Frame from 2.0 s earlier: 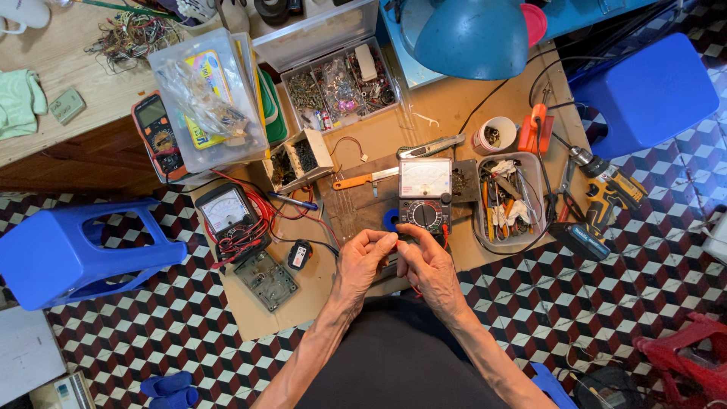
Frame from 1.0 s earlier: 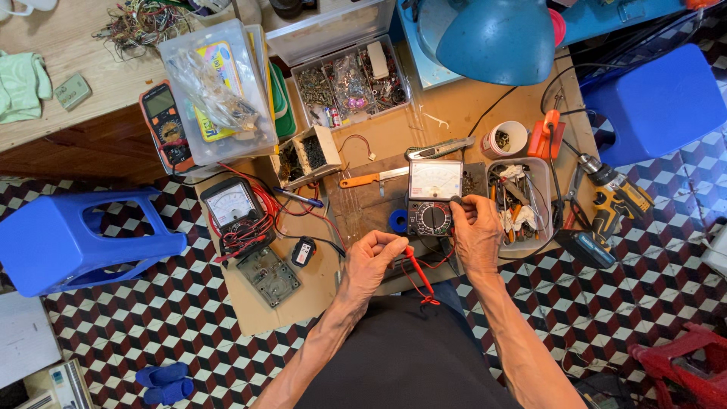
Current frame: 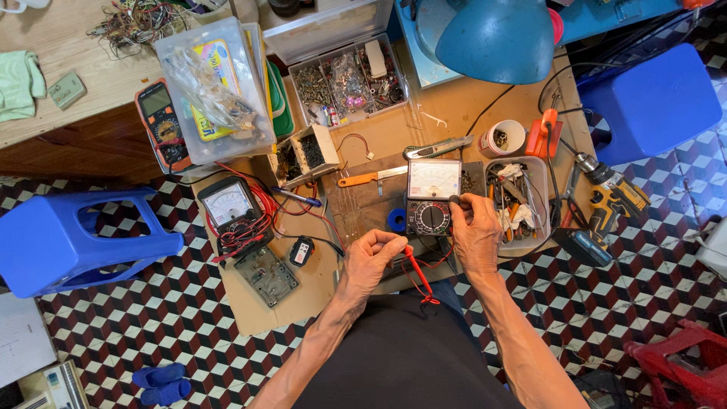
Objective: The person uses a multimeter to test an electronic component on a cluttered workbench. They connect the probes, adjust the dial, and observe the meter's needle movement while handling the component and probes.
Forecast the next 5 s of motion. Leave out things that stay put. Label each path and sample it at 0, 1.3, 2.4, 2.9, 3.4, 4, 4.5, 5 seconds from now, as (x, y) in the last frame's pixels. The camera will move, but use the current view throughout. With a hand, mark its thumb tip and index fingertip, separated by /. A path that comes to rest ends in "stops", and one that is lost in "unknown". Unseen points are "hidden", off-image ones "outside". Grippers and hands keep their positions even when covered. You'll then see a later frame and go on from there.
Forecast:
black analog multimeter with square top: (433, 198) (433, 200) (433, 200) (433, 200) (433, 200) (433, 200) (432, 192) (386, 213)
red test probe: (418, 269) (432, 252) (401, 277) (408, 295) (411, 297) (367, 277) stops
left hand: (402, 241)/(402, 243) (393, 240)/(394, 233) (388, 246)/(395, 246) (395, 257)/(401, 257) (392, 253)/(397, 253) (371, 199)/(357, 182) (421, 198)/(415, 184) (396, 215)/(396, 194)
right hand: (453, 206)/(462, 200) (429, 257)/(422, 246) (400, 279)/(396, 259) (403, 294)/(400, 274) (412, 296)/(412, 273) (470, 217)/(475, 207) (457, 211)/(463, 193) (443, 210)/(453, 206)

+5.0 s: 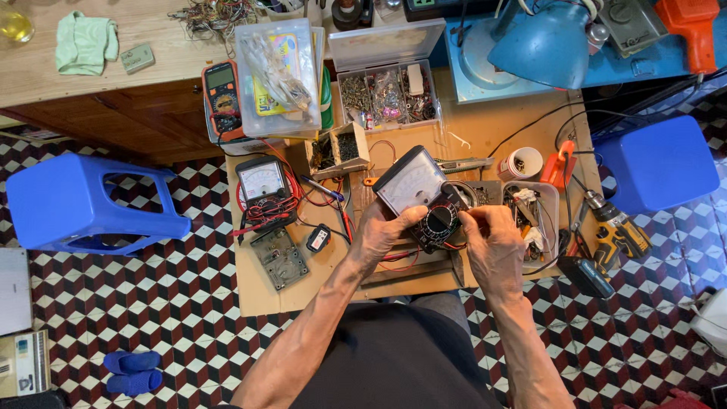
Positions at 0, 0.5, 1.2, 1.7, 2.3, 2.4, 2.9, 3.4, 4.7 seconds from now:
black analog multimeter with square top: (423, 198) (413, 193) (391, 183) (390, 191) (392, 194) (393, 194) (390, 193) (396, 204) (408, 174)
left hand: (424, 210)/(423, 195) (418, 213)/(413, 195) (400, 199)/(396, 185) (397, 205)/(393, 191) (402, 209)/(400, 200) (404, 212)/(401, 202) (391, 212)/(392, 193) (388, 208)/(397, 201) (396, 188)/(402, 185)
right hand: (464, 216)/(473, 215) (460, 206)/(456, 212) (432, 228)/(441, 222) (427, 222)/(433, 224) (424, 226)/(426, 233) (425, 222)/(423, 231) (452, 220)/(440, 229) (447, 213)/(446, 197) (404, 254)/(409, 248)

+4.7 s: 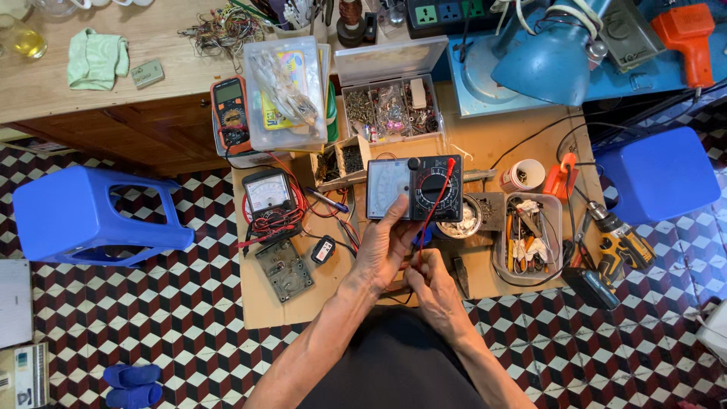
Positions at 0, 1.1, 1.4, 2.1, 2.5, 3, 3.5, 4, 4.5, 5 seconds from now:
black analog multimeter with square top: (415, 189) (395, 207) (377, 218) (376, 196) (364, 207) (365, 227) (365, 211) (357, 210) stops
left hand: (403, 202)/(409, 198) (375, 202)/(388, 196) (361, 213)/(367, 209) (372, 202)/(379, 194) (353, 209)/(364, 201) (370, 222)/(374, 212) (359, 198)/(338, 192) (302, 203)/(245, 200) (212, 235)/(237, 239) (235, 216)/(244, 219)
right hand: (411, 267)/(415, 261) (427, 197)/(429, 198) (429, 168)/(443, 177) (388, 234)/(387, 237) (412, 264)/(411, 261) (467, 304)/(467, 306) (461, 297)/(462, 302) (439, 278)/(438, 282) (433, 285)/(437, 290) (450, 288)/(451, 292)

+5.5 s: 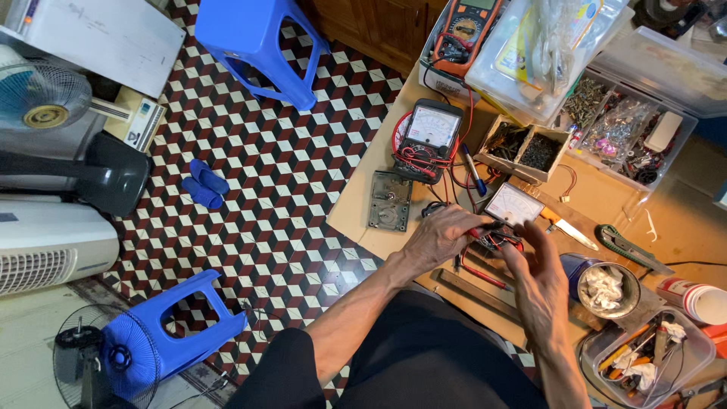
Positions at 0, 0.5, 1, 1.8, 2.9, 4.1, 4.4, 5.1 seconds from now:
red test probe: (477, 232) (430, 194) (431, 187) (435, 187) (437, 192) (437, 207) (434, 203) (431, 204)
black test probe: (492, 226) (476, 176) (443, 190) (443, 194) (440, 219) (450, 237) (452, 242) (454, 245)
left hand: (475, 229)/(486, 218) (436, 201)/(438, 179) (434, 193)/(442, 167) (436, 194)/(441, 176) (436, 199)/(439, 182) (430, 218)/(434, 178) (403, 206)/(418, 170) (414, 186)/(418, 171)
right hand: (514, 254)/(520, 234) (476, 215)/(479, 199) (438, 199)/(450, 180) (440, 198)/(451, 183) (443, 204)/(450, 186) (460, 205)/(459, 193) (464, 210)/(462, 198) (467, 212)/(465, 202)

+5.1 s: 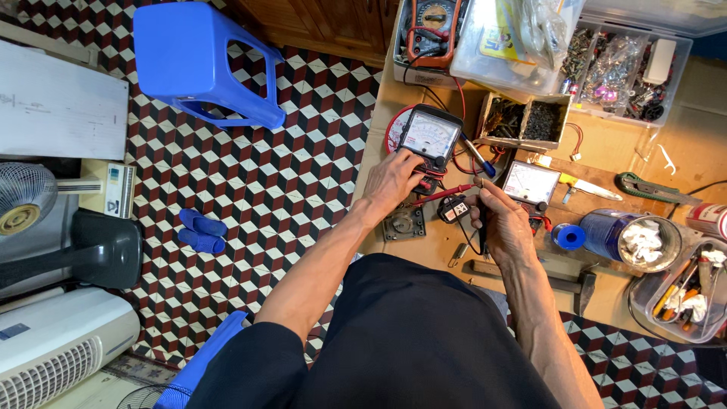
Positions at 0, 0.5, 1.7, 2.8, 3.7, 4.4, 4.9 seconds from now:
left hand: (421, 178)/(420, 162) (420, 174)/(419, 168) (423, 169)/(419, 163) (442, 164)/(435, 157) stops

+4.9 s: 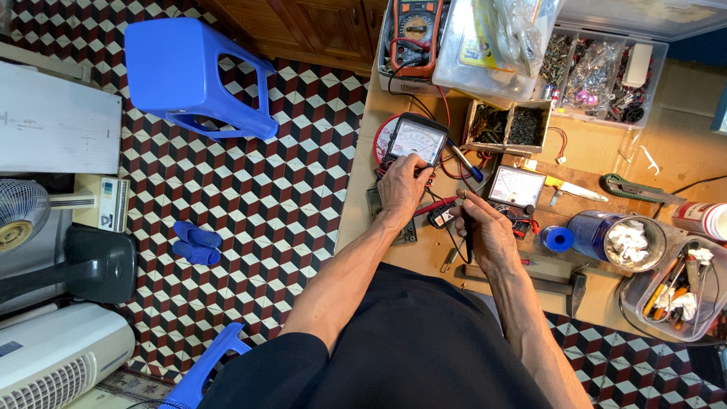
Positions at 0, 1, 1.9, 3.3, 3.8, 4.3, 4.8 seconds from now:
left hand: (431, 170)/(421, 167) (399, 186)/(394, 182) (408, 174)/(409, 188) (404, 179)/(402, 166) (400, 178)/(401, 171) (403, 175)/(403, 174) (411, 178)/(405, 175)

